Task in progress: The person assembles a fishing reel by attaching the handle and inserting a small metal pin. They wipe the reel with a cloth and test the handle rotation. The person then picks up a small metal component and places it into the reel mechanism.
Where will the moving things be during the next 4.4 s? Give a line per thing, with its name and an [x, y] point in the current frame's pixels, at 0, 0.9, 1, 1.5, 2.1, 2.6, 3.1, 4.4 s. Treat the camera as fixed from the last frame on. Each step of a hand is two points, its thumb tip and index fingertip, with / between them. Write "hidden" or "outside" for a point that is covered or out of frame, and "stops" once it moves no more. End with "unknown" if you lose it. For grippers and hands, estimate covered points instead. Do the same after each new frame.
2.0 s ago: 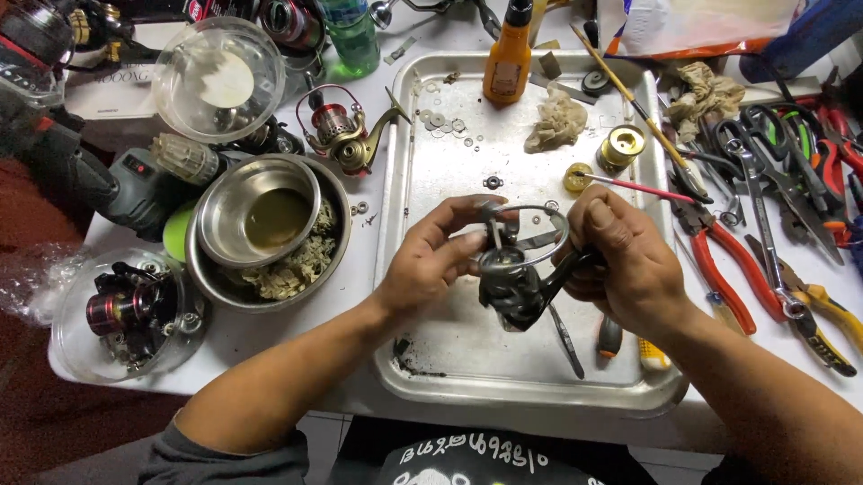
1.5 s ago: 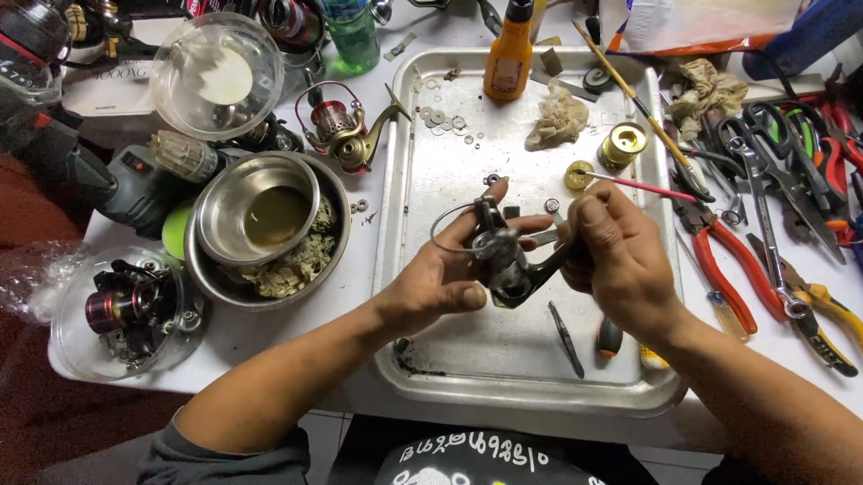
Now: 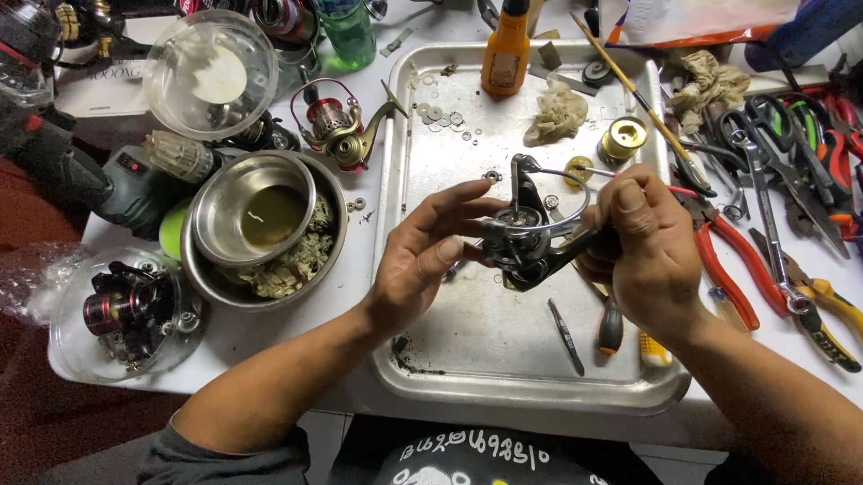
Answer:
black spinning fishing reel: [522, 242] [515, 247] [515, 247] [518, 268] [519, 237] [483, 265] [536, 242] [500, 258]
left hand: [458, 244]/[486, 187] [455, 245]/[484, 201] [461, 252]/[492, 196] [467, 247]/[484, 171] [460, 242]/[485, 187] [502, 326]/[498, 179] [445, 204]/[427, 140] [468, 281]/[513, 211]
right hand: [622, 188]/[607, 221] [609, 185]/[591, 221] [607, 187]/[590, 220] [621, 195]/[590, 231] [623, 180]/[594, 212] [577, 220]/[557, 239] [636, 177]/[610, 214] [598, 212]/[586, 235]

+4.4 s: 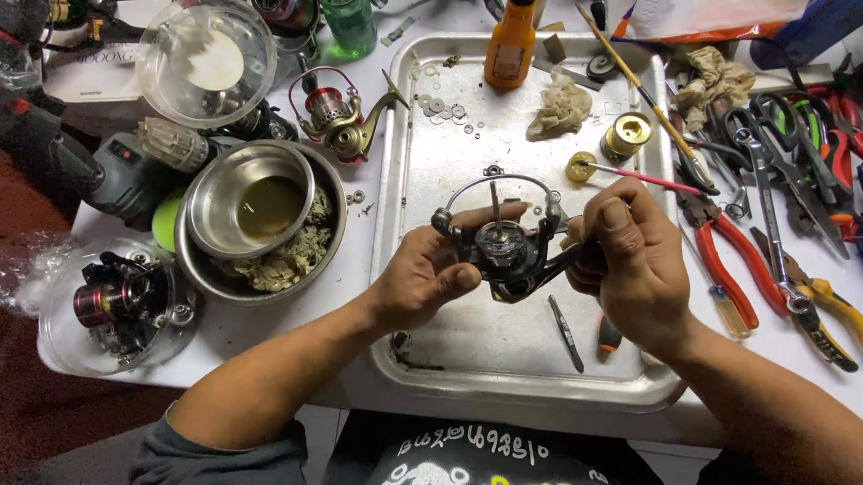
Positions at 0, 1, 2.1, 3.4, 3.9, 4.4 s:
black spinning fishing reel: [506, 255] [525, 239] [532, 236] [436, 184] [371, 148] [413, 178]
left hand: [475, 277]/[519, 206] [453, 219]/[497, 179] [491, 244]/[505, 191] [456, 220]/[448, 162] [397, 178]/[387, 125] [431, 213]/[418, 155]
right hand: [608, 210]/[593, 232] [629, 183]/[604, 215] [631, 169]/[600, 202] [608, 191]/[584, 157] [545, 221]/[546, 199] [546, 211]/[555, 201]

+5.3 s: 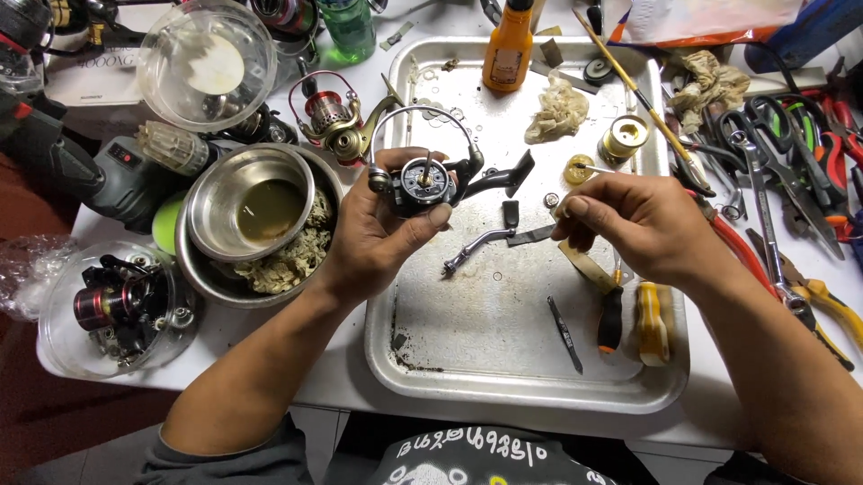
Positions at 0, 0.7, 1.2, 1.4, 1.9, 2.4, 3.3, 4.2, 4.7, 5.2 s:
black spinning fishing reel: [427, 185] [394, 165] [366, 153] [370, 153] [390, 174] [429, 239] [475, 330] [471, 335] [469, 327] [475, 334]
crumpled stained wiping cloth: [557, 110] [557, 110] [557, 110] [557, 110] [557, 110] [548, 127] [515, 269] [508, 269] [503, 270] [500, 281]
tiny metal bushing: [562, 212] [511, 260] hidden hidden hidden hidden hidden hidden hidden hidden
left hand: [443, 217]/[431, 164] [415, 194]/[403, 147] [387, 178]/[374, 127] [392, 180]/[382, 130] [399, 201]/[397, 143] [388, 177]/[453, 218] [500, 275]/[502, 279] [497, 283]/[503, 262] [491, 278]/[502, 268] [485, 279]/[481, 285]
right hand: [570, 209]/[559, 219] [519, 261]/[524, 259] [442, 226]/[445, 222] [437, 229]/[443, 221] [612, 152]/[611, 137] [559, 126]/[560, 128] [539, 270]/[530, 261] [515, 260]/[499, 248] [523, 273]/[506, 235] [510, 279]/[499, 254]

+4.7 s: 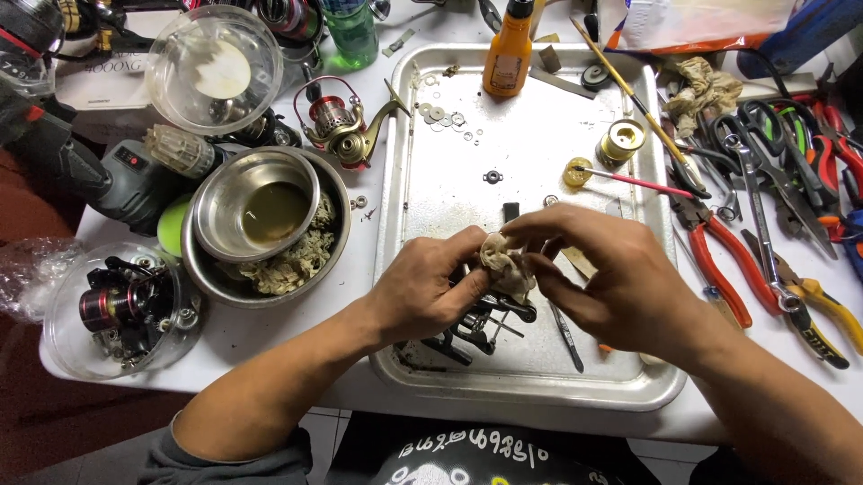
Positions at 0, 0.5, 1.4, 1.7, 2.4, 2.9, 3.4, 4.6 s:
black spinning fishing reel: [472, 323] [478, 330] [479, 340] [472, 344] [474, 338] [475, 338] [474, 333] [454, 276]
crumpled stained wiping cloth: [506, 267] [503, 278] [512, 285] [508, 293] [512, 273] [514, 281] [515, 275] [536, 108]
left hand: [494, 275]/[504, 266] [488, 276]/[484, 283] [491, 277]/[499, 283] [499, 288]/[497, 293] [497, 277]/[508, 280] [500, 283]/[518, 277] [501, 269]/[511, 266] [449, 220]/[476, 234]
right hand: [526, 269]/[509, 232] [513, 276]/[502, 251] [515, 264]/[510, 252] [508, 272]/[512, 262] [533, 268]/[531, 244] [524, 268]/[522, 254] [529, 254]/[521, 245] [506, 285]/[505, 283]

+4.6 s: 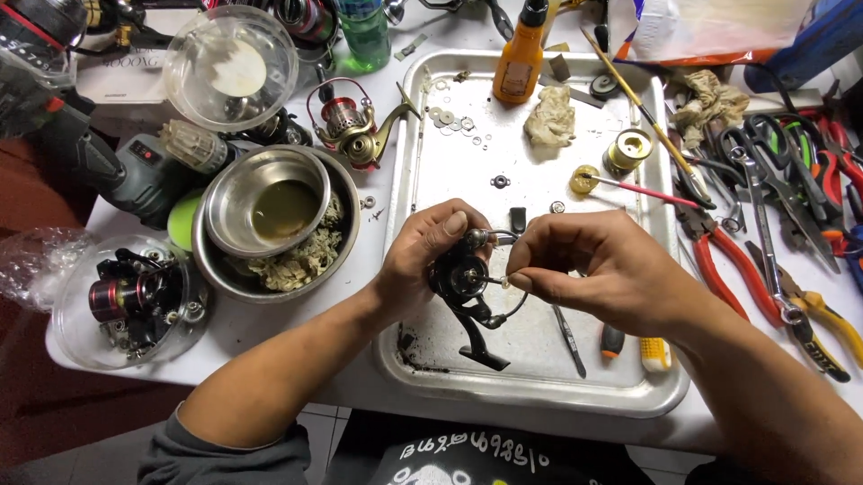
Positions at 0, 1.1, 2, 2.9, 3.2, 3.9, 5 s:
black spinning fishing reel: [464, 278] [475, 280] [461, 264] [422, 185] [375, 152] [368, 147] [318, 139]
small black retainer ring with two tabs: [500, 181] [500, 181] [500, 181] [500, 181] [500, 181] [532, 145] [595, 219]
left hand: [461, 222]/[487, 237] [472, 231]/[482, 253] [438, 210]/[475, 233] [448, 210]/[440, 170] [409, 170]/[387, 127] [399, 160]/[375, 121] [363, 148]/[328, 110]
right hand: [516, 288]/[515, 286] [497, 280]/[502, 274] [510, 300]/[523, 237] [554, 202]/[548, 175] [511, 184]/[511, 164] [535, 159]/[538, 146] [598, 240]/[598, 215]

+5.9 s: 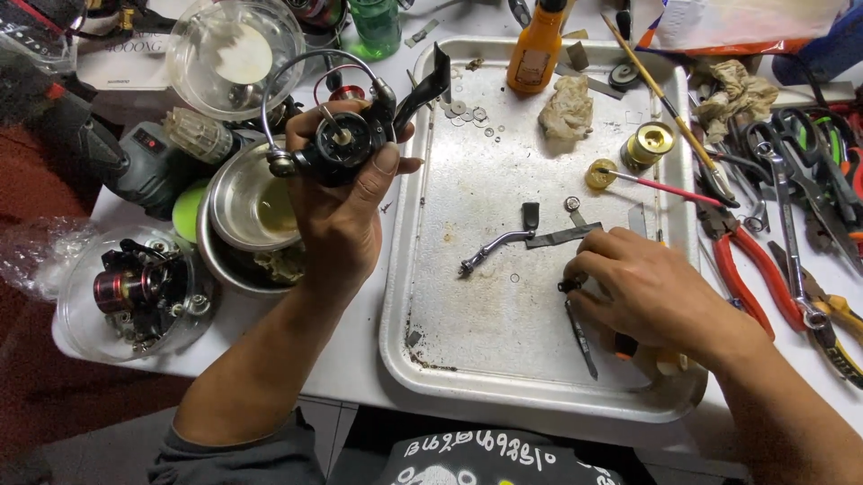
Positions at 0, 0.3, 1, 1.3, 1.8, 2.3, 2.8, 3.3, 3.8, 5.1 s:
black spinning fishing reel: [343, 143] [344, 143] [368, 151] [392, 160] [438, 183] [459, 195] [477, 213] [508, 254] [503, 258] [498, 266]
small black retainer ring with two tabs: [570, 284] [576, 276] [618, 243] [645, 222] [601, 248] [589, 265] [593, 271] [637, 290] hidden hidden
left hand: [391, 153]/[351, 115] [391, 154]/[352, 116] [410, 168]/[372, 127] [430, 176]/[396, 137] [469, 199]/[445, 157] [483, 214]/[463, 173] [504, 239]/[490, 192] [527, 278]/[532, 232] [521, 282]/[528, 234] [523, 283]/[527, 241]
right hand: [569, 298]/[576, 275] [576, 292]/[579, 266] [635, 255]/[619, 222] [658, 228]/[633, 213] [612, 241]/[587, 237] [592, 263]/[578, 252] [592, 283]/[601, 266] [616, 323]/[638, 263] [508, 286]/[523, 257] [517, 279]/[515, 248]

